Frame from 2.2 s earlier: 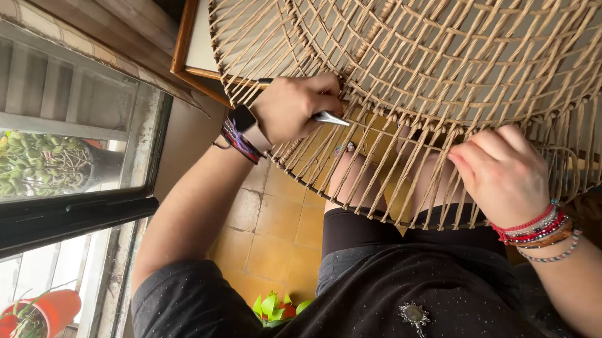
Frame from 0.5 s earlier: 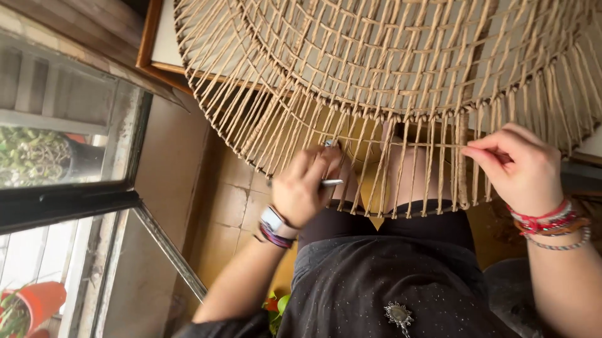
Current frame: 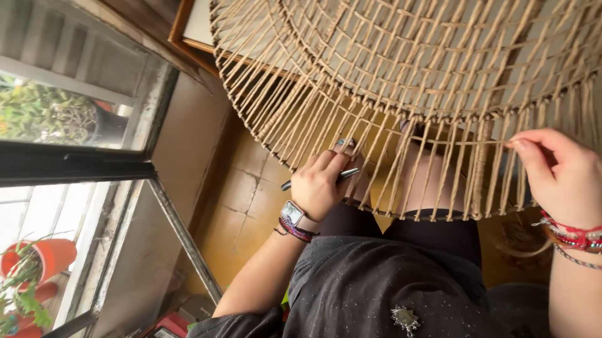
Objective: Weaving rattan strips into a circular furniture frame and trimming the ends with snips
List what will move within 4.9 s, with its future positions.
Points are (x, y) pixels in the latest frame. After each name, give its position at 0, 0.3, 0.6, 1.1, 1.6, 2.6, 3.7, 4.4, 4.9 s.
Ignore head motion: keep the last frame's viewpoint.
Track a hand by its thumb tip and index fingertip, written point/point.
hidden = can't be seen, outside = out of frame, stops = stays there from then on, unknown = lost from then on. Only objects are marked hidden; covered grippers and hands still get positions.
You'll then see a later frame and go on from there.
round woven rattan frame: (409, 89) (411, 86) (413, 88) (432, 82) (440, 75) (432, 107) stops
yellow and black pliers: (329, 178) (330, 178) (332, 178) (293, 198) (280, 175) (340, 187) (355, 241) (285, 190) (370, 227)
long rattan strip: (423, 139) (422, 133) (431, 129) (458, 130) (430, 121) (435, 191) (284, 193) (408, 191) (396, 220)
left hand: (358, 174)/(347, 159) (358, 175)/(350, 152) (359, 172)/(348, 157) (303, 185)/(275, 169) (291, 147)/(271, 124) (341, 181)/(343, 178) (372, 233)/(376, 199) (296, 187)/(287, 181) (391, 228)/(387, 213)
right hand: (521, 140)/(515, 140) (503, 132)/(540, 162) (516, 122)/(547, 158) (565, 138)/(579, 136) (497, 151)/(516, 151) (537, 219)/(543, 216) (420, 232)/(418, 235) (492, 210)/(495, 210) (415, 223)/(415, 222)

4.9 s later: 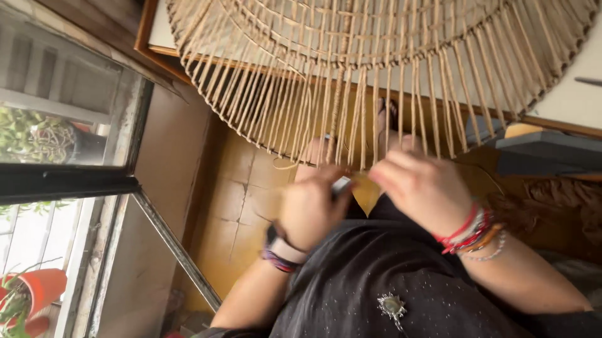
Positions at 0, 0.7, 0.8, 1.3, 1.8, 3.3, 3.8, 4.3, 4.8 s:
yellow and black pliers: (337, 188) (335, 182) (365, 176) (350, 159) (412, 180) (452, 167) (424, 170) (460, 173) (440, 162)
long rattan strip: (359, 177) (278, 118) (282, 120) (305, 103) (306, 122) (375, 128) (382, 132) (350, 137) (342, 141)
left hand: (355, 185)/(351, 172) (275, 131)/(292, 138) (274, 128)/(277, 127) (299, 118)/(294, 121) (347, 149)/(351, 137) (357, 130)/(340, 111) (390, 134)/(376, 134) (425, 136)/(412, 136) (409, 138)/(398, 135)
right hand: (376, 176)/(376, 174) (350, 213)/(333, 193) (367, 210)/(353, 198) (366, 194)/(344, 185) (417, 206)/(408, 195) (458, 189)/(441, 190) (436, 192)/(412, 186) (472, 198)/(445, 191) (454, 182)/(431, 184)

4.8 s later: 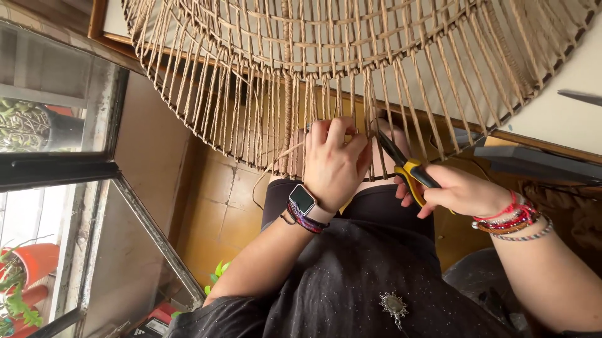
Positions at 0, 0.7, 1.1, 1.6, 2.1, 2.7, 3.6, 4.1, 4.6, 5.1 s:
round woven rattan frame: (343, 68) (352, 57) (359, 65) (340, 83) stops
yellow and black pliers: (408, 169) (467, 139) (379, 174) (339, 186) (311, 185) (338, 194) (357, 190) (392, 203) (441, 196) (403, 187)
long rattan strip: (299, 146) (345, 129) (249, 118) (195, 125) (196, 125) (198, 131) (221, 138) (236, 142) (255, 145) (249, 143)
left hand: (370, 146)/(361, 141) (363, 179)/(345, 175) (275, 170)/(258, 171) (275, 169)/(278, 169) (270, 157)/(267, 145) (285, 159)/(278, 159) (320, 163)/(309, 160) (341, 173)/(333, 168) (347, 173)/(342, 151) (359, 157)/(350, 157)
right hand: (420, 192)/(398, 192) (479, 159)/(480, 135) (385, 201)/(386, 171) (347, 201)/(341, 199) (321, 212)/(303, 205) (342, 216)/(327, 211) (359, 210)/(347, 211) (403, 227)/(381, 222) (456, 228)/(432, 225) (414, 210)/(393, 207)

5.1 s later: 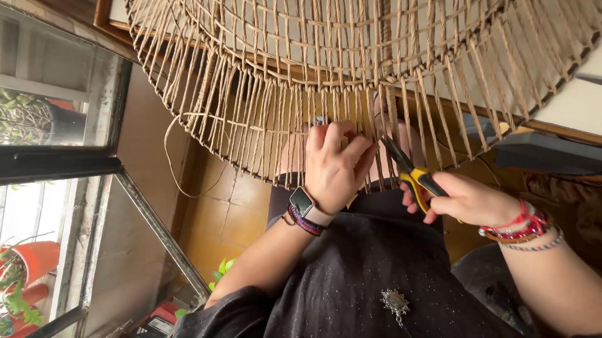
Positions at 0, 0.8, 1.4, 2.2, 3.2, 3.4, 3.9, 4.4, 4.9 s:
round woven rattan frame: (353, 73) (353, 73) (353, 73) (353, 73) (353, 73) (353, 73) (348, 58) (360, 61) (353, 61)
yellow and black pliers: (415, 177) (416, 171) (455, 179) (498, 157) (464, 146) (461, 146) (601, 148) (307, 171) (310, 176)
long rattan strip: (263, 130) (265, 130) (280, 130) (305, 129) (317, 127) (315, 128) (372, 123) (334, 120) (344, 114)
left hand: (375, 144)/(365, 145) (379, 143)/(366, 139) (418, 140)/(411, 131) (393, 133)/(394, 122) (425, 130)/(413, 130) (433, 122)/(416, 126) (434, 158)/(429, 152) (316, 174)/(311, 165) (319, 179)/(309, 172)
right hand: (427, 200)/(405, 198) (433, 200)/(411, 198) (467, 205)/(439, 199) (503, 179)/(498, 171) (489, 172)/(458, 173) (489, 167)/(469, 175) (581, 162)/(566, 162) (455, 95)/(483, 90) (483, 84)/(493, 92)

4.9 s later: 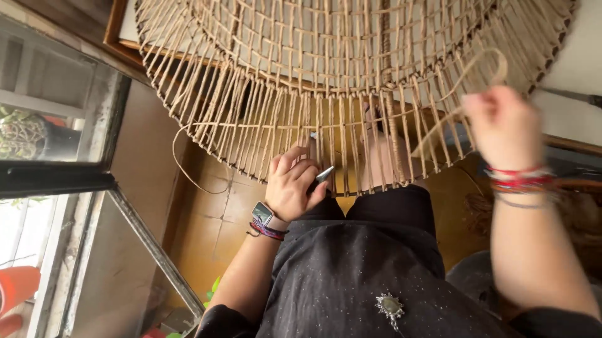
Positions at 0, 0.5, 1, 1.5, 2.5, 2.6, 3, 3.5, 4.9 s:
round woven rattan frame: (348, 77) (337, 74) (344, 70) (361, 71) (363, 70) (363, 69) (362, 67) stops
yellow and black pliers: (317, 180) (321, 169) (294, 157) (251, 140) (284, 161) (286, 160) (284, 161) stops
long rattan strip: (343, 124) (339, 129) (333, 122) (313, 115) (336, 116) (377, 119) (382, 116) (376, 117) (355, 113)
left hand: (326, 182)/(315, 177) (329, 172)/(318, 177) (296, 154)/(291, 170) (251, 130)/(260, 112) (288, 158)/(288, 160) (288, 160)/(289, 162) (287, 159)/(289, 159) (286, 159)/(290, 160) (284, 157)/(284, 160)
right hand: (468, 93)/(476, 101) (436, 103)/(468, 94) (441, 95)/(457, 125) (400, 129)/(415, 129) (406, 129)/(400, 126) (499, 130)/(496, 136) (510, 114)/(508, 124) (481, 132)/(470, 125) (422, 128)/(428, 146)

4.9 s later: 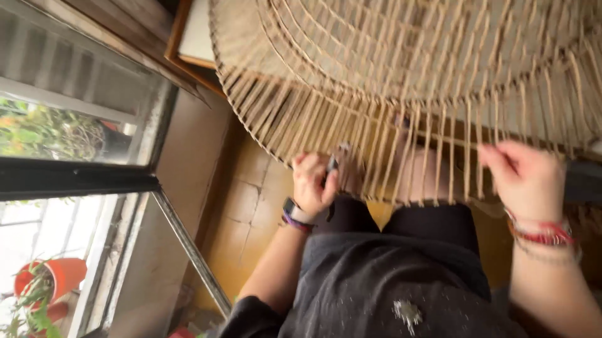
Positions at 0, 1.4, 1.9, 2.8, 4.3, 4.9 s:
round woven rattan frame: (404, 83) (383, 84) (404, 92) (441, 55) (423, 82) (383, 88)
yellow and black pliers: (330, 172) (293, 140) (295, 145) (441, 205) (287, 164) (302, 176)
long rattan strip: (409, 131) (418, 140) (423, 137) (370, 155) stops
left hand: (335, 171)/(332, 173) (281, 109)/(299, 134) (279, 115)/(299, 140) (445, 178)/(438, 209) (268, 149)/(279, 125) (303, 169)/(311, 181)
right hand: (480, 149)/(485, 167) (474, 139)/(510, 164) (476, 127)/(509, 157) outside (479, 153)/(515, 158) (399, 157)/(419, 154)

